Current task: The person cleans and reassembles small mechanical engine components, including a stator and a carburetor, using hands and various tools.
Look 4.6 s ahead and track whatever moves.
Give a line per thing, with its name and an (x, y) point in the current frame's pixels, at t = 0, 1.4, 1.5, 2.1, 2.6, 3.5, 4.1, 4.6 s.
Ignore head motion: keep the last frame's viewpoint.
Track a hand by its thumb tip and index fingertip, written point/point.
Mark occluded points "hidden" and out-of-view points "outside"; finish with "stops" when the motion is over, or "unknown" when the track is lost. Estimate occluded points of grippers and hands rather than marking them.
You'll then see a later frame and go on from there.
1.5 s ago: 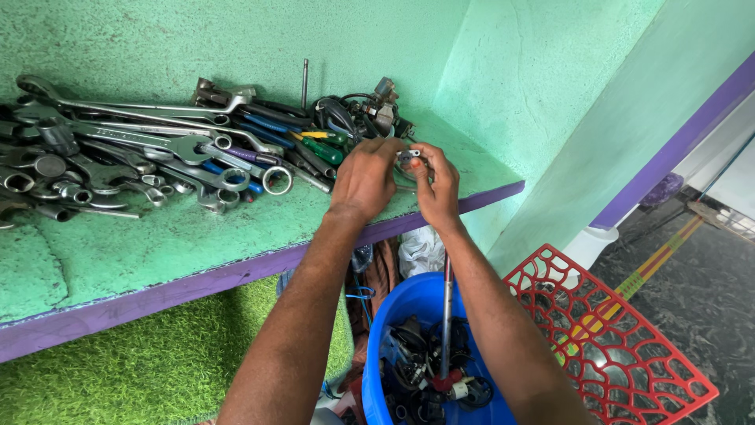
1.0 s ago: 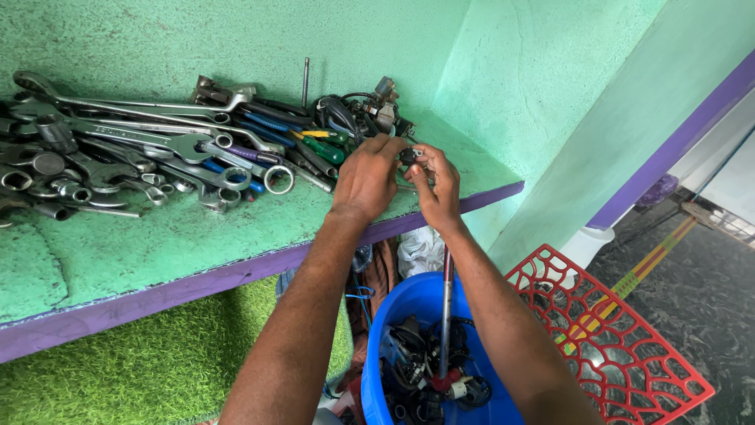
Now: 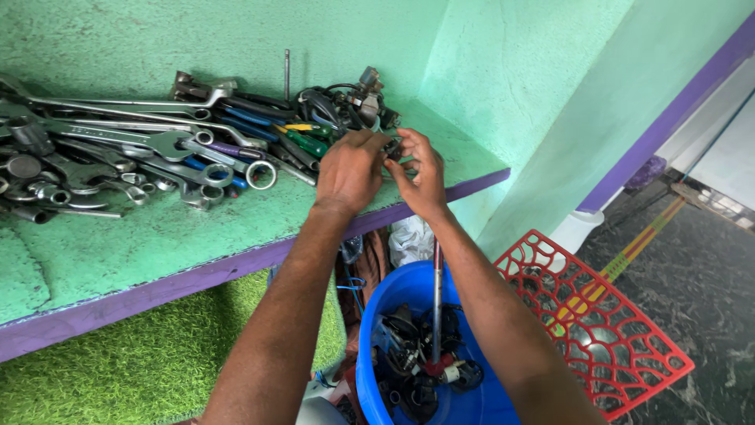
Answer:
small black and metal engine part: (394, 150) (422, 334) (423, 337) (433, 332) hidden hidden hidden hidden
left hand: (377, 157)/(387, 136) (420, 330)/(417, 310) (420, 331)/(417, 311) (427, 323)/(419, 321) (439, 317)/(444, 308) (381, 114)/(389, 93) (357, 93)/(357, 81) (367, 97)/(368, 76)
right hand: (387, 162)/(400, 132) (416, 351)/(414, 337) (417, 350)/(414, 334) (438, 321)/(437, 315) (443, 308)/(440, 305) (449, 194)/(445, 186) (411, 89)/(416, 74) (373, 97)/(384, 89)

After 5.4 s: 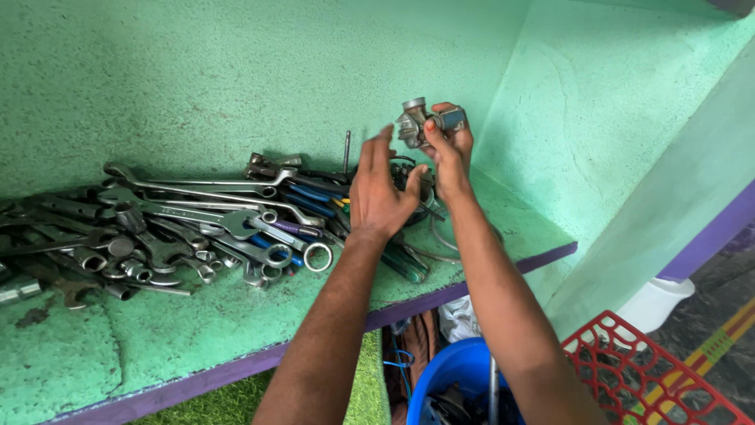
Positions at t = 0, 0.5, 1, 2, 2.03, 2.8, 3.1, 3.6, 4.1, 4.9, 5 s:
silver carburetor: (426, 123) (444, 186) (452, 192) (467, 231) (471, 236) (509, 405) (502, 401) (491, 391) (520, 400) outside outside
left hand: (422, 171)/(391, 128) (441, 209)/(427, 144) (451, 221)/(436, 150) (456, 246)/(457, 185) (460, 252)/(462, 190) (513, 410)/(487, 358) (502, 414)/(480, 366) (488, 404)/(466, 356) (484, 423)/(474, 373) outside outside
right hand: (430, 123)/(437, 111) (471, 179)/(450, 176) (489, 188)/(455, 179) (504, 218)/(479, 197) (508, 225)/(484, 204) (531, 366)/(508, 349) (519, 373)/(493, 361) (483, 406)/(489, 364) (499, 405)/(513, 383) outside/(513, 416) outside/(514, 417)

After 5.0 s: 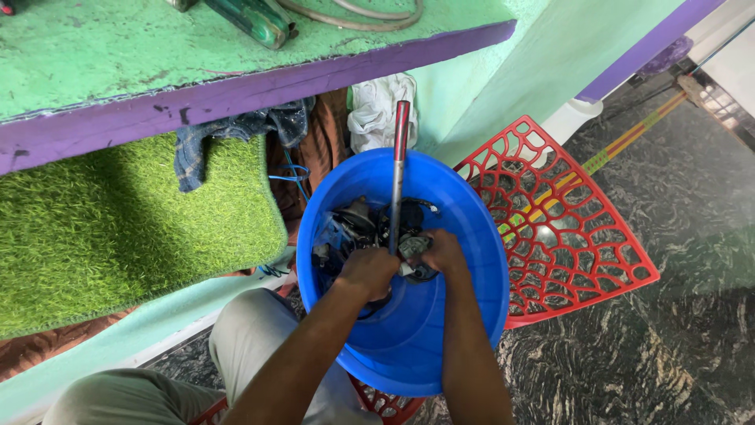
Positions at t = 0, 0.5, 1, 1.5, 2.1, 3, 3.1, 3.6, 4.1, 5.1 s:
round copper-wound stator with cable: outside outside outside outside outside outside outside outside outside (479, 17)
left hand: (382, 286)/(387, 276) (384, 285)/(390, 268) (386, 292)/(394, 261) (390, 187)/(409, 166) outside outside outside outside outside (378, 35)/outside
right hand: (411, 264)/(420, 238) (425, 221)/(444, 218) (410, 220)/(419, 215) (404, 188)/(401, 176) outside outside outside outside outside (524, 19)/(496, 27)

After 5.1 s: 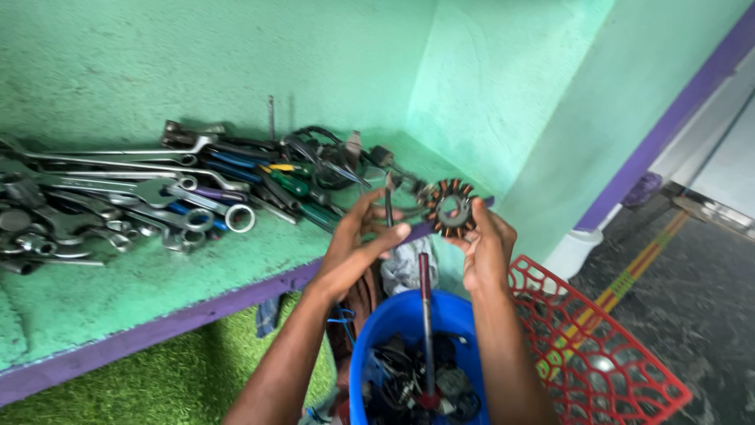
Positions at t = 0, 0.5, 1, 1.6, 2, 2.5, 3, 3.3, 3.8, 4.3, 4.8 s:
round copper-wound stator with cable: (451, 208) (463, 300) (452, 312) (466, 311) (449, 309) (446, 303) (428, 318) (405, 328) (401, 336) (409, 339) (423, 333)
left hand: (399, 228)/(385, 188) (359, 298)/(401, 291) (417, 323)/(417, 306) (409, 316)/(408, 298) (427, 331)/(402, 312) (433, 353)/(423, 328) (452, 357)/(431, 330) (414, 328)/(414, 333) (403, 335)/(406, 338) (408, 328)/(392, 347) (406, 317)/(402, 334)
right hand: (478, 202)/(464, 206) (484, 280)/(476, 284) (473, 289)/(464, 293) (483, 284)/(470, 287) (467, 287)/(452, 288) (470, 283)/(458, 288) (448, 297)/(438, 307) (427, 315)/(416, 307) (433, 324)/(411, 329) (432, 322)/(413, 317) (441, 312)/(428, 313)

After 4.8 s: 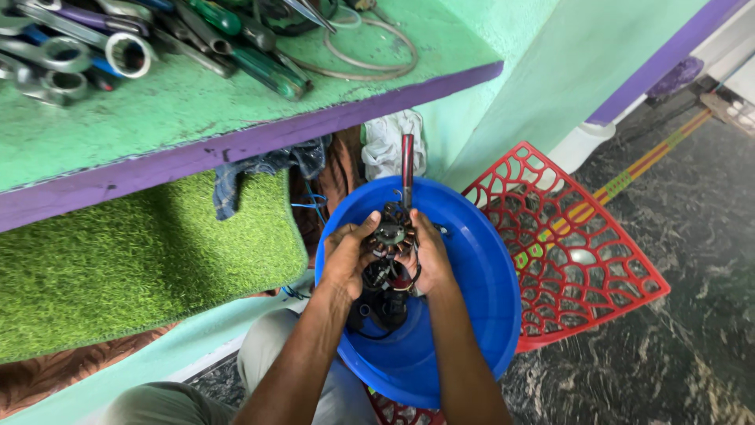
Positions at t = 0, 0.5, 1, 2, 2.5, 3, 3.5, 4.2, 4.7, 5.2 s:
round copper-wound stator with cable: (392, 234) (418, 225) (444, 221) (424, 232) (417, 239) stops
black ignition coil with cable: (362, 4) (362, 4) (362, 4) (362, 4) (362, 4) (362, 4) (362, 4) (362, 4) outside outside
left hand: (374, 214)/(369, 232) (408, 212)/(395, 221) (406, 216)/(405, 219) (408, 232)/(408, 236) (397, 228)/(399, 231) (394, 230)/(395, 232) (413, 208)/(412, 210) (344, 11)/outside (336, 3)/outside (334, 8)/outside
right hand: (417, 212)/(403, 213) (452, 218)/(427, 216) (459, 222)/(450, 218) (426, 231)/(438, 225) (417, 237)/(423, 230) (431, 233)/(433, 228) (448, 212)/(445, 208) (385, 26)/(387, 2) (356, 9)/outside outside

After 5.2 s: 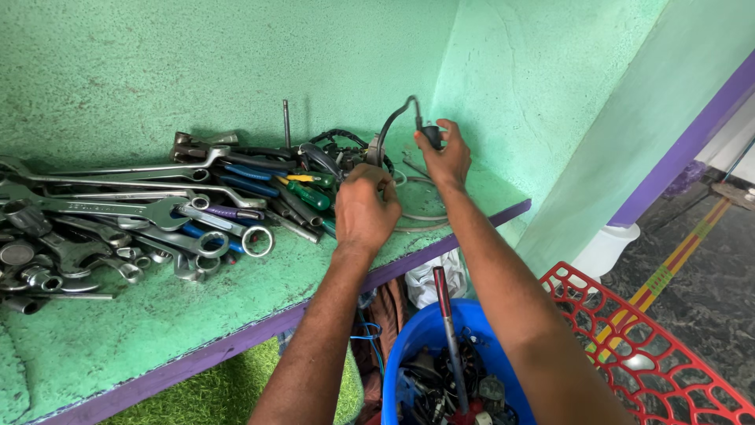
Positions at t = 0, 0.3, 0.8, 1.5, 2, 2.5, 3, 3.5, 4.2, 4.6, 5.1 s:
black ignition coil with cable: (431, 137) (439, 134) (438, 132) (497, 259) (515, 337) (512, 352) (512, 349) (509, 353) (492, 361) stops
left hand: (388, 187)/(388, 180) (384, 183)/(368, 166) (377, 161)/(369, 152) (400, 197)/(414, 161) (445, 323)/(435, 312) (441, 338)/(419, 332) (448, 348)/(436, 339) (451, 360)/(457, 340) (452, 375)/(456, 353) (460, 388)/(457, 363) (461, 392)/(457, 368)
right hand: (416, 137)/(439, 123) (425, 128)/(446, 117) (439, 123)/(450, 110) (474, 252)/(505, 221) (491, 332)/(512, 316) (494, 347)/(508, 333) (504, 344)/(521, 339) (496, 356)/(517, 346) (489, 364)/(497, 353) (482, 362)/(497, 349) (480, 369)/(495, 348)

